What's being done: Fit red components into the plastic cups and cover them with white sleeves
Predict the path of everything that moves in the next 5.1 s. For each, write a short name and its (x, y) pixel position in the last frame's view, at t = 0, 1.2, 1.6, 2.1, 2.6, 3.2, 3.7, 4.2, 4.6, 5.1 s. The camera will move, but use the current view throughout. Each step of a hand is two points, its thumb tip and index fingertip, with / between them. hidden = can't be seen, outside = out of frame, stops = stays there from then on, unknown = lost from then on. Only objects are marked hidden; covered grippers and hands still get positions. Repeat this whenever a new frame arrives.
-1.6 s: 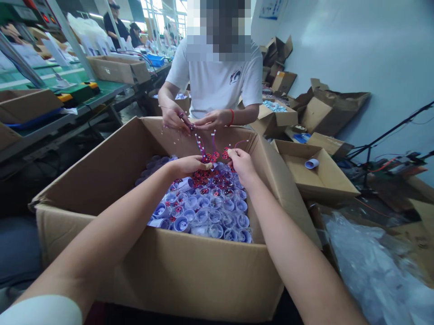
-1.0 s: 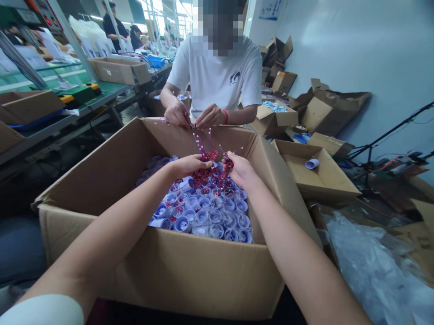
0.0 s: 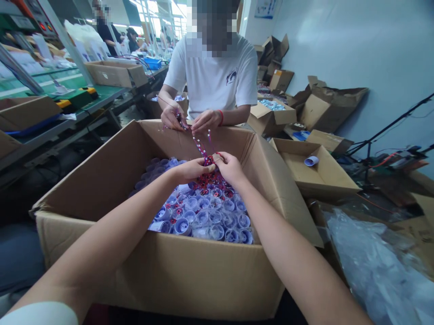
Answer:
bunch of red wired components: (209, 161) (209, 160) (215, 159) (219, 157) (209, 157) (211, 162) (211, 171) (211, 156) (209, 174) (210, 165)
left hand: (219, 169)/(217, 168) (222, 162)/(220, 162) (221, 165)/(222, 160) (209, 156)/(207, 155) (209, 158)/(211, 158) (206, 161)/(209, 166) (202, 172)/(205, 161) (204, 155)/(209, 154) (200, 176)/(207, 161) (202, 162)/(207, 157)
right hand: (213, 154)/(212, 156) (213, 151)/(211, 156) (232, 143)/(228, 149) unknown

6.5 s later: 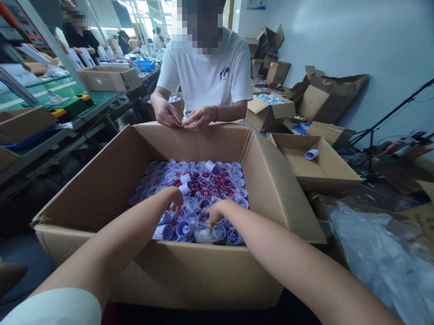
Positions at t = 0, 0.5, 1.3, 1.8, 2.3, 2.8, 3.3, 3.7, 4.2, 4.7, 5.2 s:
lavender plastic cup: hidden hidden (194, 161) (198, 177) (193, 174) (187, 167) (189, 169) (188, 169) (190, 160) (197, 160) (198, 159)
red wired component: hidden hidden (197, 183) (209, 169) (209, 168) (215, 162) (208, 163) (215, 156) (213, 154) (207, 160) (208, 158)

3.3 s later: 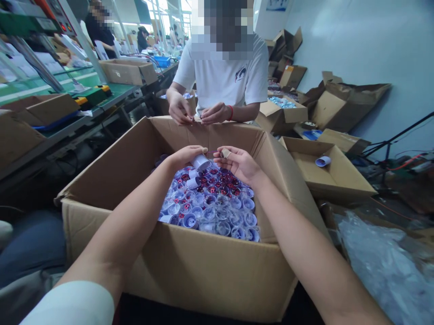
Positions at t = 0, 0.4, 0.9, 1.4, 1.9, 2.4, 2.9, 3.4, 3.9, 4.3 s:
lavender plastic cup: (201, 163) (200, 163) (202, 155) (210, 155) (211, 154) (211, 159) (210, 160) (211, 160) stops
red wired component: (222, 158) (230, 152) (228, 150) (223, 155) (225, 153) (222, 157) (218, 160) (216, 161) stops
left hand: (208, 151)/(208, 156) (208, 146)/(206, 159) (209, 164)/(207, 144) (213, 166)/(218, 144) (210, 164)/(216, 148) (207, 168)/(220, 156) (205, 168)/(219, 155) (206, 168)/(220, 156) (210, 170)/(223, 159) (211, 170)/(224, 157)
right hand: (221, 150)/(219, 152) (229, 145)/(229, 143) (231, 144)/(227, 145) (226, 150)/(221, 151) (229, 149)/(222, 150) (225, 152)/(220, 154) (221, 155)/(217, 157) (214, 160)/(216, 159) (216, 160)/(217, 157) (215, 162)/(214, 160)

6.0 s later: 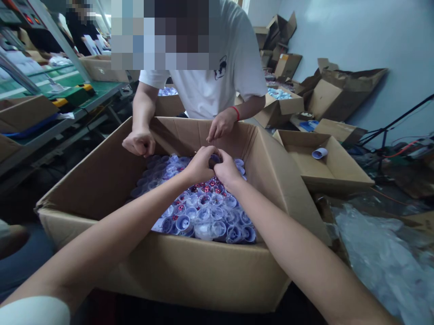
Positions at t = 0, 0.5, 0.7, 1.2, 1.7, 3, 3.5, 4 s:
lavender plastic cup: (214, 161) (216, 162) (216, 156) (212, 160) (213, 166) (323, 133) (322, 174) (322, 174)
left hand: (209, 171)/(220, 160) (208, 172)/(220, 162) (206, 168)/(219, 154) (212, 169)/(216, 154) (204, 175)/(217, 163) (200, 204)/(195, 199) (211, 204)/(208, 207) unknown
right hand: (212, 165)/(208, 152) (211, 164)/(210, 154) (208, 158)/(209, 146) (206, 160)/(207, 147) (213, 163)/(207, 159) (320, 119)/(309, 118) (213, 194)/(211, 192) (216, 184)/(213, 187)

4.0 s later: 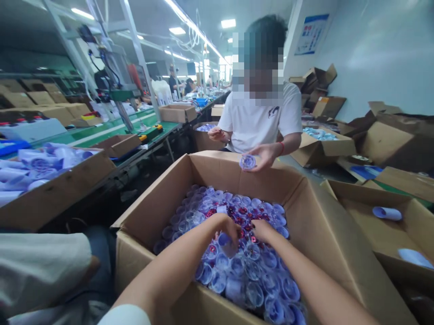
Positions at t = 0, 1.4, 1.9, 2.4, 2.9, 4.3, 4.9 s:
lavender plastic cup: hidden (233, 203) (232, 198) (263, 211) (244, 190) (239, 188) (248, 195)
red wired component: hidden (269, 204) (273, 199) (279, 201) (281, 195) (258, 206) (255, 199)
right hand: (255, 230)/(250, 231) (263, 205)/(258, 201) (266, 201)/(264, 196) (279, 190)/(278, 189) (277, 189)/(277, 184) (256, 206)/(246, 198) (258, 204)/(251, 197)

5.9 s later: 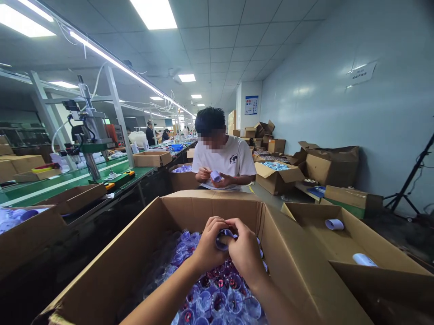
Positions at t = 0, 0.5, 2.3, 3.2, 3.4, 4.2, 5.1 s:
lavender plastic cup: (224, 239) (222, 239) (368, 262) stops
lavender plastic cup: hidden hidden (196, 258) (214, 266) (212, 266) (215, 241) (213, 235)
red wired component: hidden hidden hidden (242, 229) (243, 225) (233, 248) (236, 225)
left hand: (227, 245)/(231, 233) (223, 244)/(230, 232) (205, 248)/(200, 254) (230, 260)/(232, 259) (228, 259)/(230, 257) (229, 242)/(227, 223) (223, 249)/(216, 220)
right hand: (228, 238)/(222, 225) (223, 242)/(225, 225) (225, 263)/(232, 263) (236, 220)/(236, 221) (240, 216)/(241, 216) (224, 237)/(225, 237) (236, 220)/(236, 217)

